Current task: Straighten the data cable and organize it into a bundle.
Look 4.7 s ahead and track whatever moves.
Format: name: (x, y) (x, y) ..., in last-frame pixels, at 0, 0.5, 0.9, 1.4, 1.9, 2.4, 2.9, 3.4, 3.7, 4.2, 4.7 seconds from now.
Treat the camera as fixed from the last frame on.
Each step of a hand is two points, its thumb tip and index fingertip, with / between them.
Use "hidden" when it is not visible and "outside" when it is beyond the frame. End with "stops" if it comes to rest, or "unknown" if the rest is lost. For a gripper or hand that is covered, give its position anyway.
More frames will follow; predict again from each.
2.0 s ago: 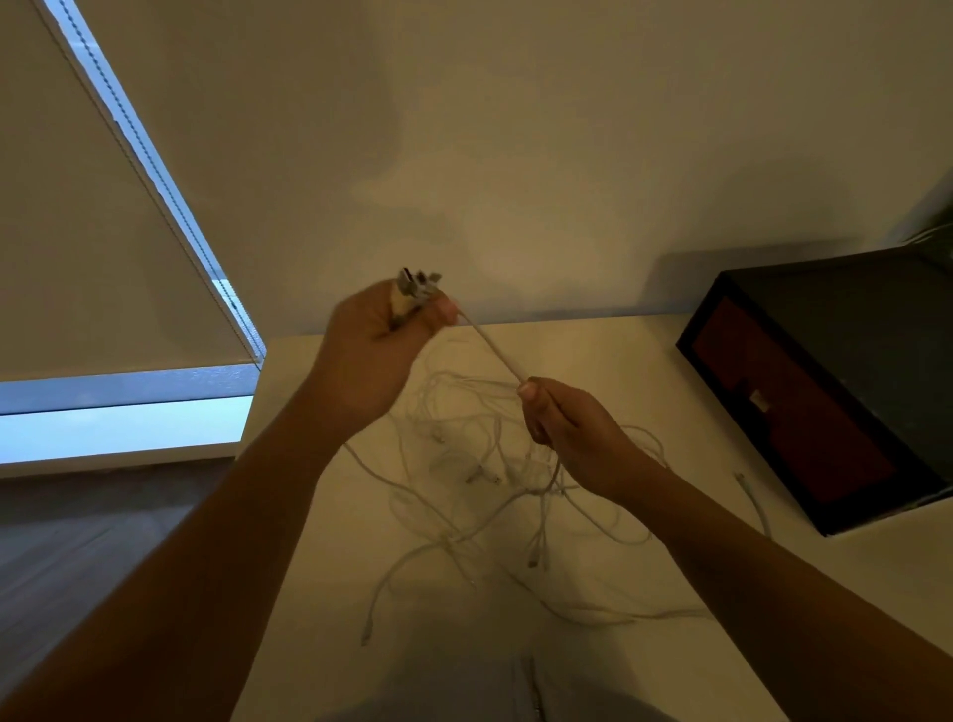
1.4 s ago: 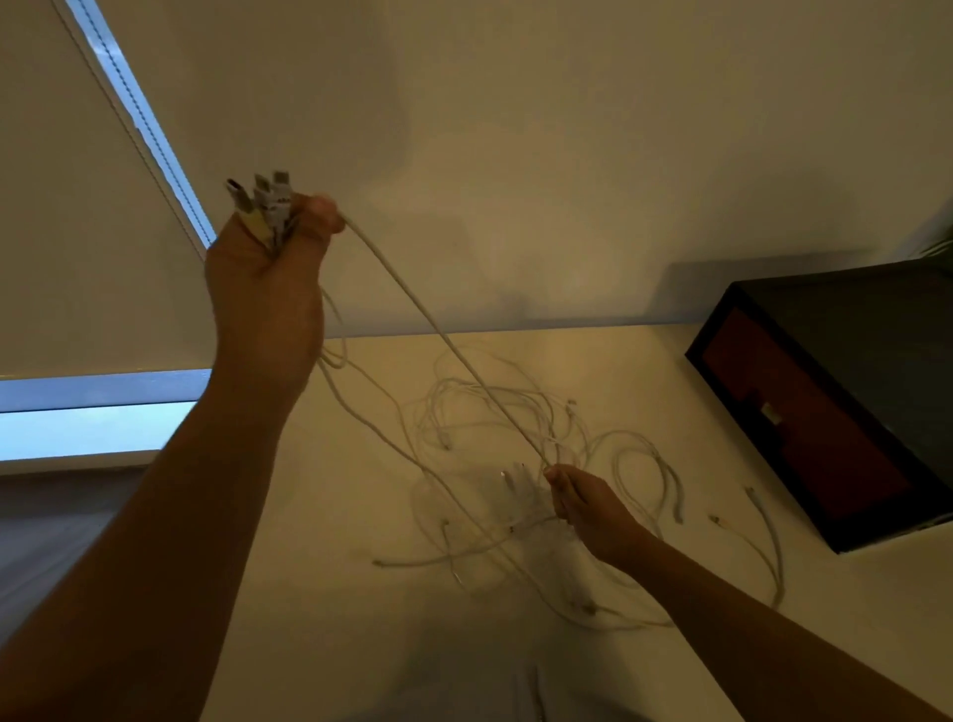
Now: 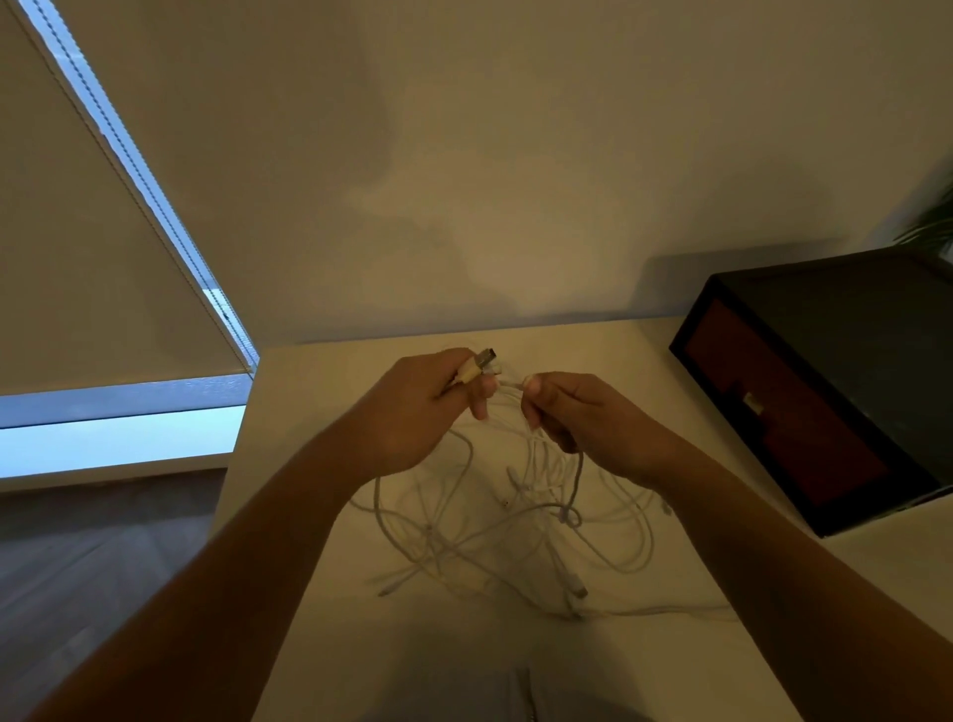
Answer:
bunch of white data cables: (499, 381) (458, 357) (470, 372) (475, 371) (473, 383) (511, 357) (606, 419) (690, 418) (693, 416) (700, 426) (703, 429)
left hand: (494, 372)/(485, 406) (414, 315)/(426, 342) (424, 339)/(438, 362) (421, 337)/(440, 359) (426, 344)/(432, 368) (446, 350)/(465, 370) (614, 353)/(602, 344) (683, 417)/(696, 416) (688, 411)/(672, 411) (703, 421)/(679, 422) (689, 415)/(663, 416)
right hand: (524, 374)/(534, 425) (541, 424)/(565, 465) (550, 420)/(566, 460) (566, 421)/(576, 457) (591, 449)/(578, 467) (629, 428)/(613, 426) (677, 426)/(663, 438) (715, 425)/(704, 424) (719, 430)/(707, 427) (726, 431)/(728, 437) (730, 448)/(750, 459)

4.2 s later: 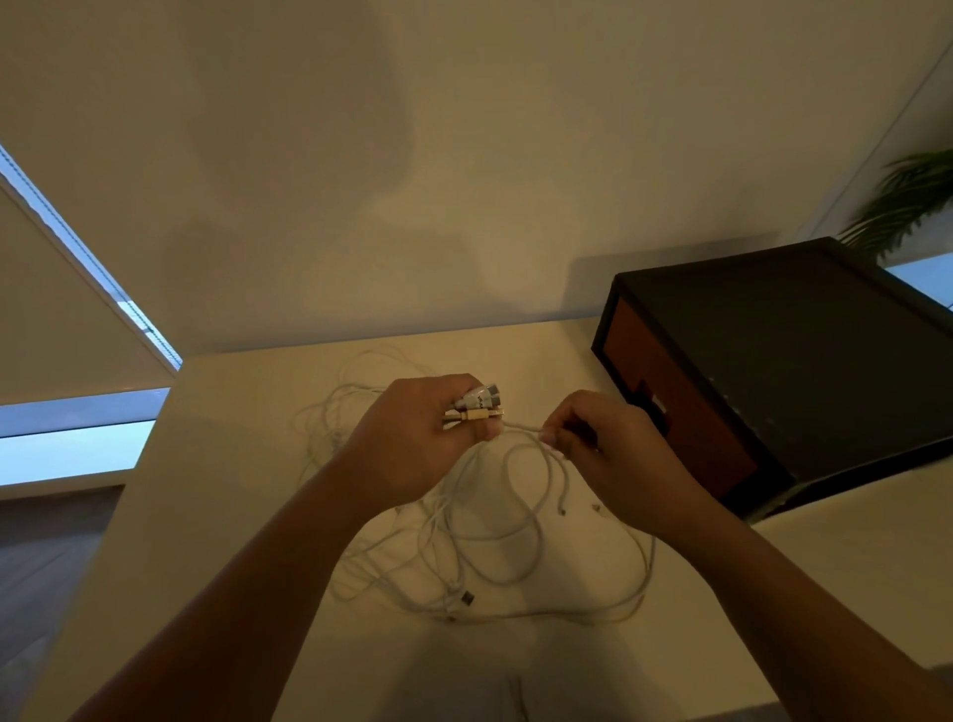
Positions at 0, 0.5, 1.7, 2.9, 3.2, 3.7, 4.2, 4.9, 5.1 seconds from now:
bunch of white data cables: (511, 426) (509, 429) (309, 398) (441, 408) (429, 382) (397, 342) (400, 343) (412, 348) (409, 354)
left hand: (501, 421)/(488, 423) (495, 415)/(480, 417) (168, 122)/(150, 238) (455, 434)/(448, 398) (411, 391)/(387, 410) (296, 289)/(249, 340) (317, 307)/(288, 356) (371, 316)/(337, 364) (375, 318)/(331, 368)
right hand: (543, 430)/(544, 437) (539, 448)/(540, 458) (345, 468)/(395, 495) (431, 405)/(449, 432) (454, 392)/(478, 420) (531, 395)/(537, 430) (513, 404)/(512, 411) (481, 367)/(460, 376) (491, 373)/(476, 383)

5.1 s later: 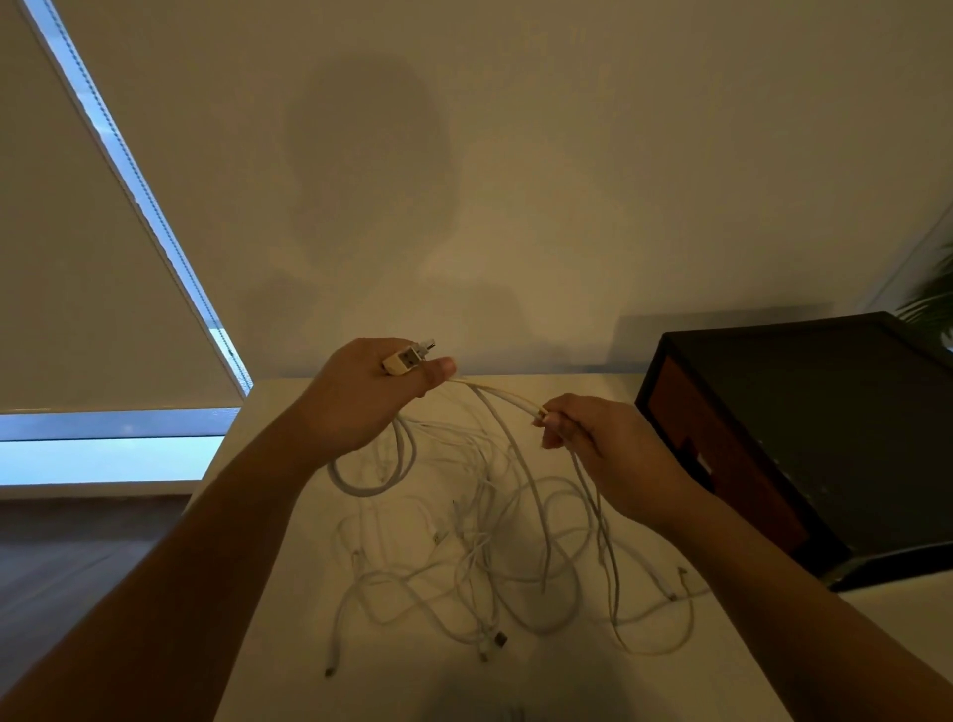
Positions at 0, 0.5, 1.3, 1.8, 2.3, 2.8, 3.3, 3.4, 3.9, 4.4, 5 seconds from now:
bunch of white data cables: (479, 389) (471, 396) (459, 417) (459, 413) (462, 422) (463, 409) (476, 401) (473, 405) (458, 407) (403, 391) (397, 399)
left hand: (456, 355)/(415, 394) (436, 352)/(406, 394) (426, 364)/(387, 399) (426, 368)/(396, 405) (434, 370)/(383, 396) (435, 360)/(379, 382) (455, 363)/(397, 389) (451, 365)/(393, 391) (437, 375)/(384, 407) (363, 339)/(337, 365) (345, 331)/(318, 364)
right hand: (550, 412)/(534, 421) (546, 447)/(532, 438) (518, 460)/(489, 447) (522, 446)/(500, 458) (504, 452)/(494, 468) (542, 451)/(543, 470) (551, 432)/(562, 455) (552, 436)/(563, 454) (588, 434)/(601, 456) (636, 472)/(643, 499) (642, 521)/(645, 538)

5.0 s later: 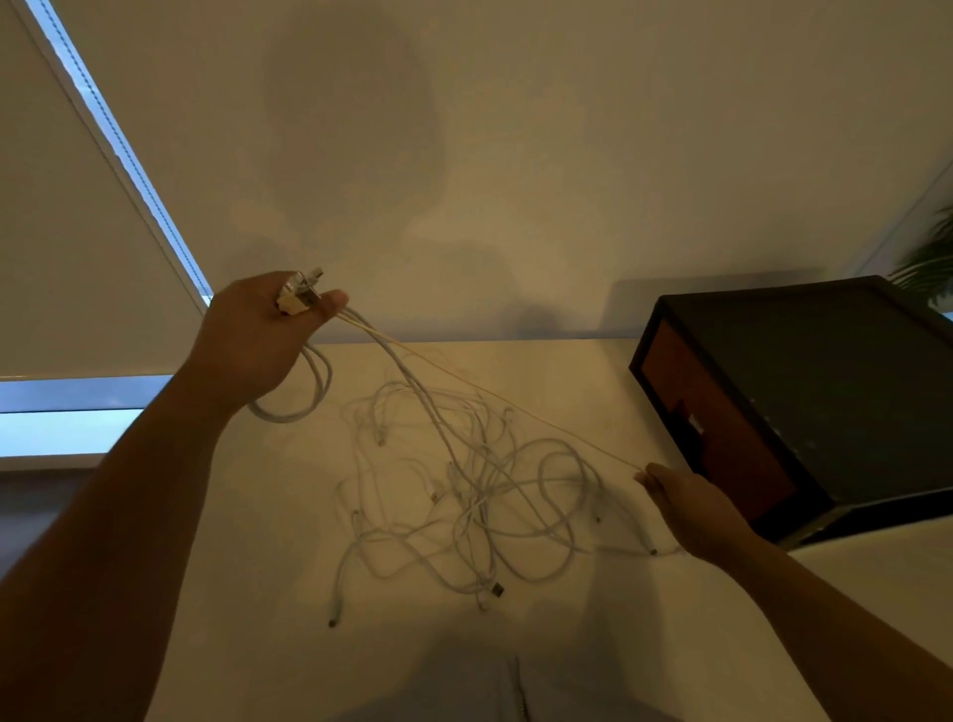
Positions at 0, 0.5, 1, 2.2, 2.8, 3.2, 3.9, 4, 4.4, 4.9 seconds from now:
bunch of white data cables: (395, 357) (396, 365) (416, 345) (506, 401) (467, 381) (454, 393) (418, 387) (404, 377) (306, 423) (247, 439)
left hand: (341, 285)/(315, 319) (311, 261)/(272, 299) (347, 268)/(310, 304) (488, 386)/(498, 405) (433, 358)/(444, 377) (405, 368)/(429, 384) (362, 358)/(388, 373) (343, 351)/(388, 360) (349, 338)/(365, 346) (308, 311)/(332, 298)
right hand: (636, 477)/(639, 493) (644, 532)/(643, 539) (476, 474)/(473, 439) (527, 401)/(536, 442) (571, 422)/(581, 463) (603, 444)/(615, 483) (635, 484)/(618, 497) (630, 500)/(607, 495) (620, 515)/(569, 494) (511, 485)/(496, 442)

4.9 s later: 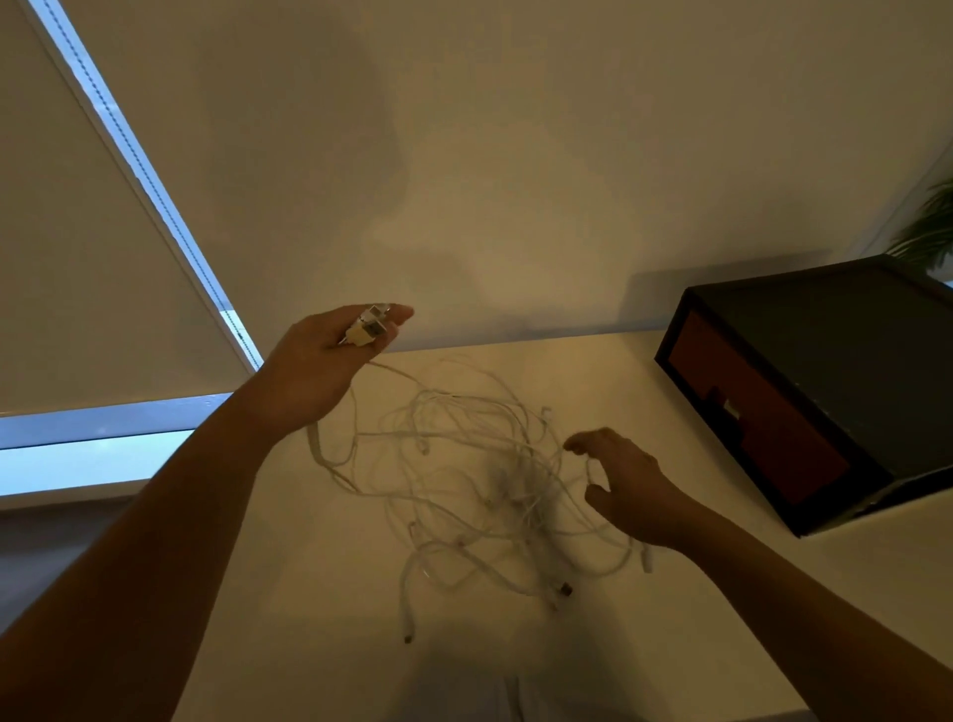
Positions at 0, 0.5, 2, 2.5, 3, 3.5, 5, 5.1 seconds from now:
bunch of white data cables: (345, 462) (310, 446) (371, 462) (443, 395) (428, 387) (383, 349) (438, 497) (470, 546)
left hand: (392, 328)/(415, 314) (321, 295)/(260, 349) (344, 401)/(339, 402) (435, 439)/(445, 455) (403, 416)/(385, 445) (272, 328)/(290, 342) (327, 413)/(291, 452) (331, 478)/(310, 482)
right hand: (584, 484)/(562, 443) (297, 488)/(309, 465) (486, 427)/(498, 461) (455, 386)/(468, 436) (464, 377)/(489, 428) (503, 416)/(525, 453) (703, 570)/(708, 556) (705, 561)/(730, 558)

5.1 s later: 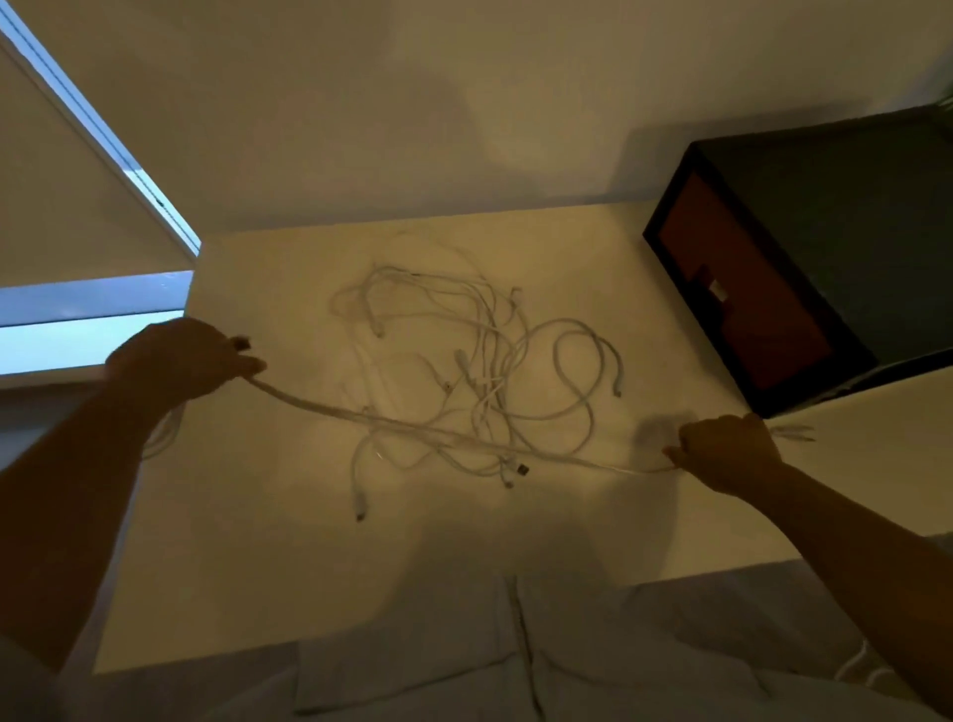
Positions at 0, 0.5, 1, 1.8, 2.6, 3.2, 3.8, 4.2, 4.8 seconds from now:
bunch of white data cables: (424, 432) (490, 579) (484, 567) (429, 549) (339, 517) (334, 503) (338, 505) (332, 507) (334, 490)
white data cable: (417, 438) (417, 438) (417, 438) (419, 434) (385, 368) (382, 313) (353, 350) (346, 353) (354, 344)
left hand: (266, 364)/(245, 368) (389, 490)/(369, 466) (375, 435)/(362, 432) (274, 337)/(257, 388) (205, 300)/(181, 344) (280, 253)/(333, 265) (313, 276)/(333, 268) (303, 255)/(328, 284) (283, 234)/(289, 278)
right hand: (665, 444)/(690, 441) (664, 425)/(650, 400) (617, 456)/(602, 421) (422, 457)/(416, 422) (375, 351)/(367, 380) (376, 315)/(356, 327) (335, 338)/(327, 356) (328, 338)/(327, 365) (346, 332)/(347, 372)

